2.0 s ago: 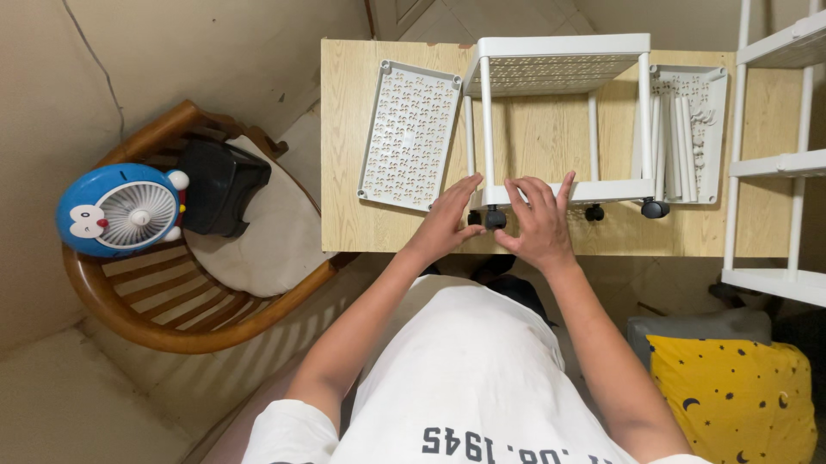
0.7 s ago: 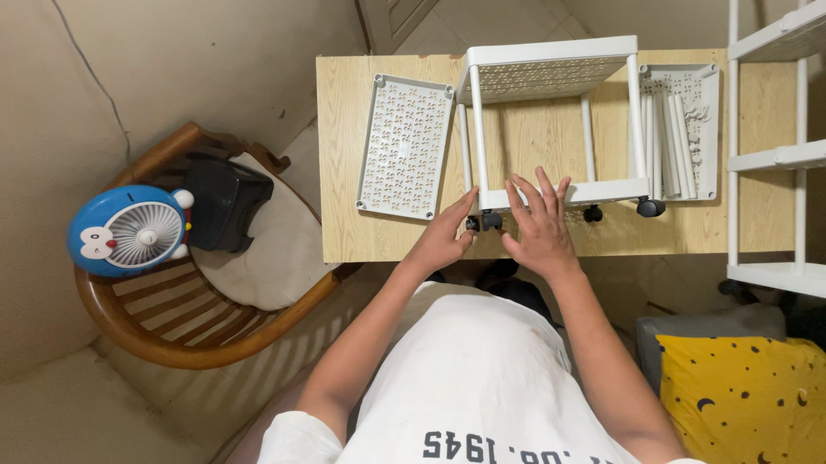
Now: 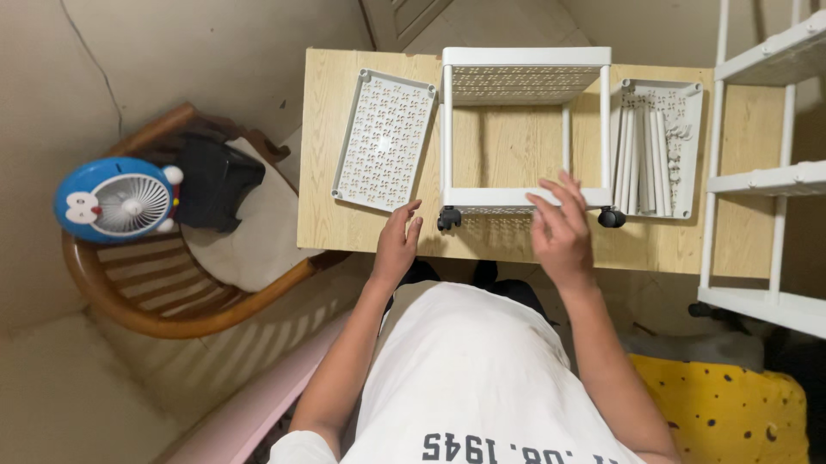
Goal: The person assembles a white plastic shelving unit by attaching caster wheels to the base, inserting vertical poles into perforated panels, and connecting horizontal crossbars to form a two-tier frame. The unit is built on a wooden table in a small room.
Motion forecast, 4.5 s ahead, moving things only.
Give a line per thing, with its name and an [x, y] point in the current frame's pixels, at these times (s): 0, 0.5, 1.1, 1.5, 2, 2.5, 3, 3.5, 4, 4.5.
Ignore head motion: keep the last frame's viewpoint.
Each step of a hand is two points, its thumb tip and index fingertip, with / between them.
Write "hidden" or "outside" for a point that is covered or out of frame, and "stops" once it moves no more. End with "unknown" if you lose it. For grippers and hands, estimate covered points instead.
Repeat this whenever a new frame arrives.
white two-tier shelf frame with caster wheels: [524, 134] [524, 134] [524, 134] [524, 134] [524, 134] [524, 134] [524, 134] [456, 145] [423, 134] [401, 125]
white perforated shelf tray: [385, 142] [385, 142] [385, 142] [351, 140] [371, 93] [523, 130] [527, 131] [516, 132] [454, 141] [435, 133]
left hand: [420, 219]/[418, 202] [382, 240]/[373, 221] [335, 219]/[342, 196] [326, 209]/[328, 205] [334, 196]/[335, 192] [481, 215]/[489, 209] [474, 220]/[476, 195] [435, 221]/[416, 193] [343, 170]/[336, 142] [341, 185]/[324, 153]
right hand: [534, 210]/[526, 199] [436, 266]/[413, 254] [381, 230]/[375, 204] [378, 220]/[374, 208] [417, 216]/[406, 203] [559, 223]/[550, 215] [564, 221]/[569, 203] [581, 202]/[588, 184] [478, 233]/[490, 213] [497, 213]/[494, 214]

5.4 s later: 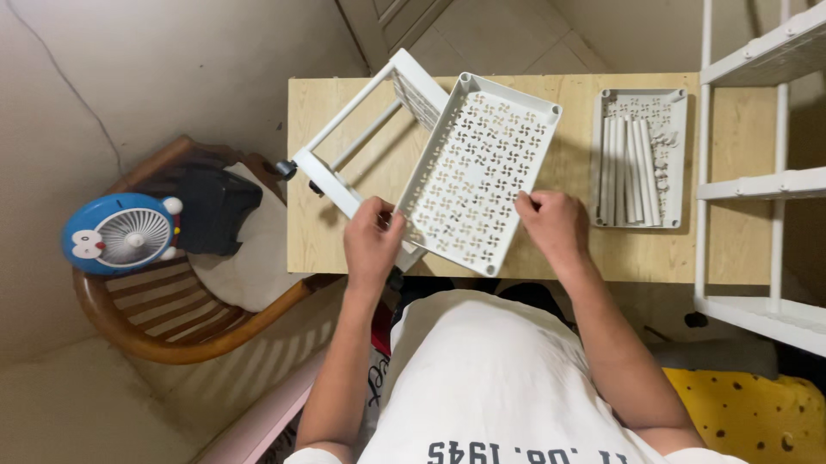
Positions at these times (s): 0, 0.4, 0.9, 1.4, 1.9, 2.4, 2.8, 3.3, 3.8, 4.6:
white two-tier shelf frame with caster wheels: [381, 152] [381, 152] [381, 152] [381, 152] [383, 154] [360, 150] [358, 154] [349, 150] stops
white perforated shelf tray: [478, 174] [570, 203] [537, 207] stops
left hand: [400, 213]/[389, 216] [507, 261]/[500, 258] [487, 257]/[482, 254] [477, 261]/[476, 253] [405, 263]/[401, 243] [290, 237]/[304, 222] [287, 240]/[300, 221] [383, 249]/[400, 229] [486, 253]/[505, 240] [487, 257]/[482, 232]
right hand: [519, 196]/[526, 221] [608, 217]/[616, 232] [570, 216]/[580, 230] [564, 211]/[575, 220] [471, 163]/[480, 138] [420, 218]/[424, 216] [414, 230]/[417, 227] [472, 229]/[472, 220] [590, 241]/[590, 232] [565, 258]/[562, 243]

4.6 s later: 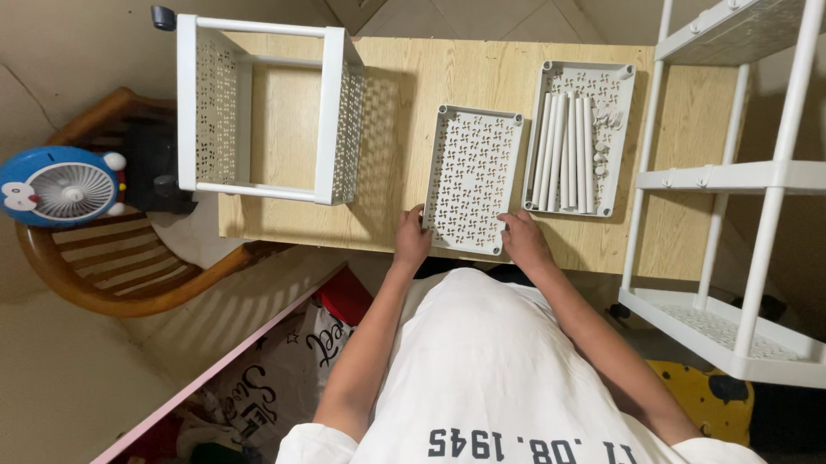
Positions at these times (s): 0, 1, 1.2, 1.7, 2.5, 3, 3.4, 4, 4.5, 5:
white perforated shelf tray: [472, 180] [460, 157] [441, 163] [447, 180] [453, 175] [467, 167] stops
white plastic pole: hidden hidden hidden hidden hidden hidden hidden [584, 135] [560, 157] [547, 227]
left hand: [427, 230]/[422, 204] [450, 238]/[435, 198] [444, 240]/[439, 208] [420, 231]/[411, 210] [429, 234]/[408, 205] [459, 221]/[454, 189] [547, 197]/[557, 178] [559, 188]/[568, 174] [544, 180]/[571, 150] [506, 219]/[511, 207]
right hand: [501, 233]/[499, 218] [452, 192]/[450, 192] [471, 198]/[465, 193] [490, 211]/[482, 198] [484, 221]/[491, 193] [520, 216]/[525, 195] [580, 194]/[581, 187] [577, 187]/[584, 174] [578, 206]/[586, 196] [562, 239]/[565, 223]

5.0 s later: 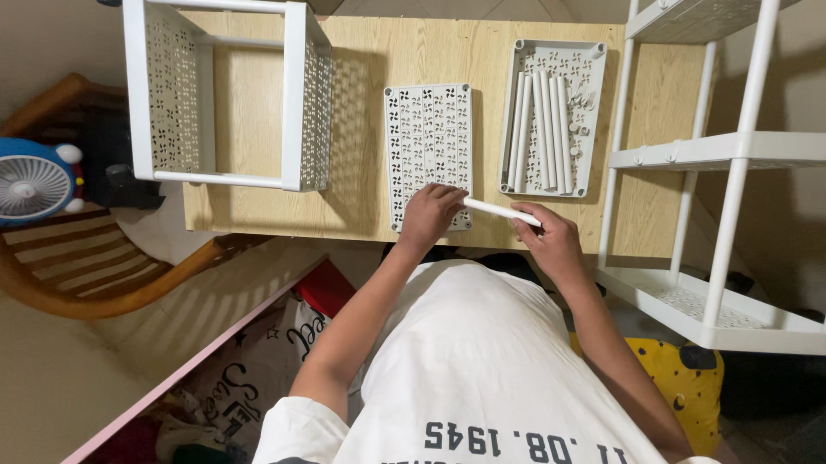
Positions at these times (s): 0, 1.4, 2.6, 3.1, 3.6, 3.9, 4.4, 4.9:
white perforated shelf tray: [429, 155] [429, 155] [429, 155] [429, 155] [390, 130] [379, 119] stops
white plastic pole: [499, 211] [442, 275] [424, 250] [397, 263] [398, 244] [397, 224] [392, 205] [456, 202]
left hand: [462, 205]/[465, 193] [455, 241]/[455, 207] [460, 231]/[461, 218] [397, 214]/[370, 185] [371, 217]/[354, 189] [364, 211]/[351, 194] [368, 210]/[354, 193] [409, 197]/[406, 173]
right hand: [512, 222]/[515, 207] [484, 256]/[495, 247] [447, 244]/[457, 237] [474, 239]/[483, 231] [495, 222]/[492, 216] [474, 217]/[475, 209] [459, 210]/[458, 203] [501, 186]/[503, 183]

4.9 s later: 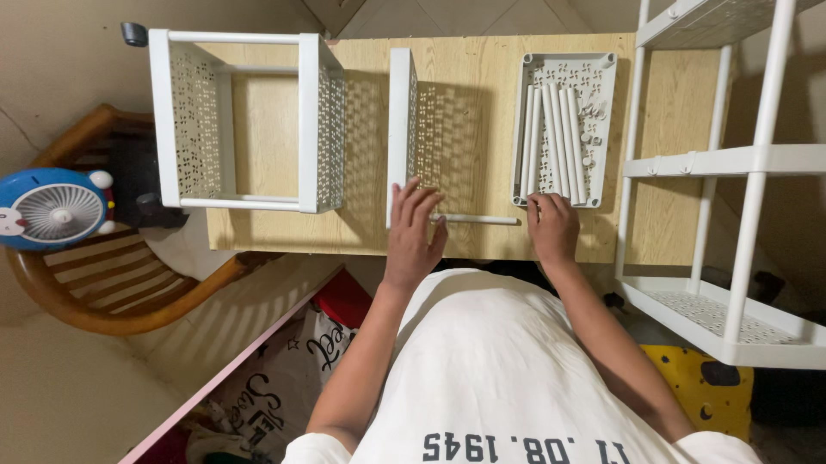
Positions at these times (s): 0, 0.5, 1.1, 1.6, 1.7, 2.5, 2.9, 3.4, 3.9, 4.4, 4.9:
white plastic pole: [470, 219] [470, 219] [470, 219] [470, 219] [470, 219] [470, 219] [470, 219] [470, 219] [453, 226] [443, 230] [462, 230]
white plastic pole: [534, 139] [534, 139] [531, 133] [564, 200] [550, 216] [444, 231] [449, 234] [453, 235] [452, 232] [441, 239] [466, 241]
left hand: [443, 217]/[441, 195] [526, 195]/[536, 182] [529, 189]/[549, 165] [515, 190]/[520, 181] [503, 212]/[513, 196] [382, 244]/[364, 219] [384, 238]/[382, 222] [392, 239]/[391, 230] [393, 236]/[390, 235] [374, 235]/[377, 234] [417, 222]/[415, 198]
right hand: [530, 202]/[532, 198] [543, 187]/[549, 183] [540, 189]/[551, 189] [594, 207]/[595, 197] [561, 225]/[562, 213] [440, 243]/[437, 228] [443, 247]/[438, 230] [448, 250]/[441, 232] [441, 243]/[443, 234] [449, 259]/[447, 223] [515, 215]/[515, 205]

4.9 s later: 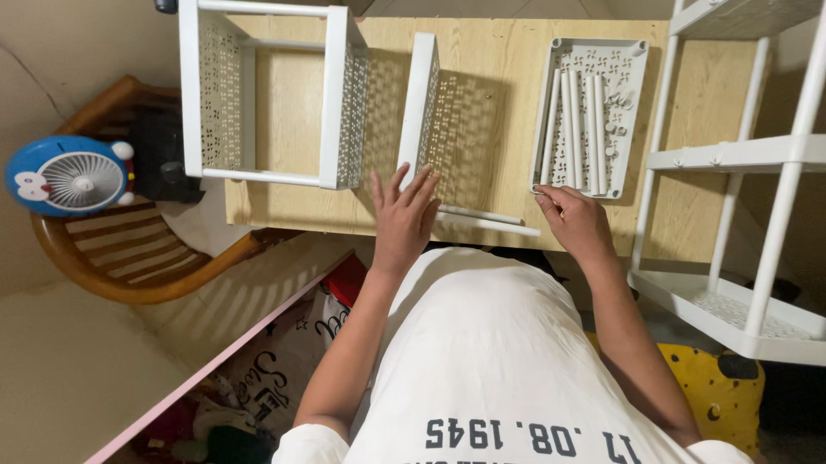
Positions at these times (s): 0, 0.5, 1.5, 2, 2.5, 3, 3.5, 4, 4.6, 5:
white perforated shelf tray: [417, 122] [417, 122] [417, 122] [417, 122] [417, 122] [408, 138] [413, 156] [423, 170] [402, 139] [374, 63]
white plastic pole: [478, 214] [478, 214] [478, 214] [478, 214] [478, 214] [478, 214] [478, 214] [478, 214] [469, 187] [454, 148]
white plastic pole: hidden [593, 110] [591, 121] [532, 84] [495, 58] [479, 44] [485, 47] [495, 71] [490, 49] [479, 71]
left hand: [438, 202]/[437, 178] [551, 163]/[557, 155] [581, 126]/[587, 123] [531, 102]/[546, 87] [448, 61]/[452, 34] [425, 57]/[398, 14] [429, 79]/[403, 43] [436, 98]/[405, 57] [416, 90]/[377, 39] [384, 104]/[354, 56]
right hand: [537, 198]/[538, 188] [598, 171]/[604, 161] [596, 177]/[605, 174] [554, 115]/[559, 101] [499, 70]/[497, 55] [500, 60]/[494, 47] [501, 62]/[486, 45] [483, 88]/[473, 71] [472, 59]/[457, 49] [447, 83]/[437, 77]

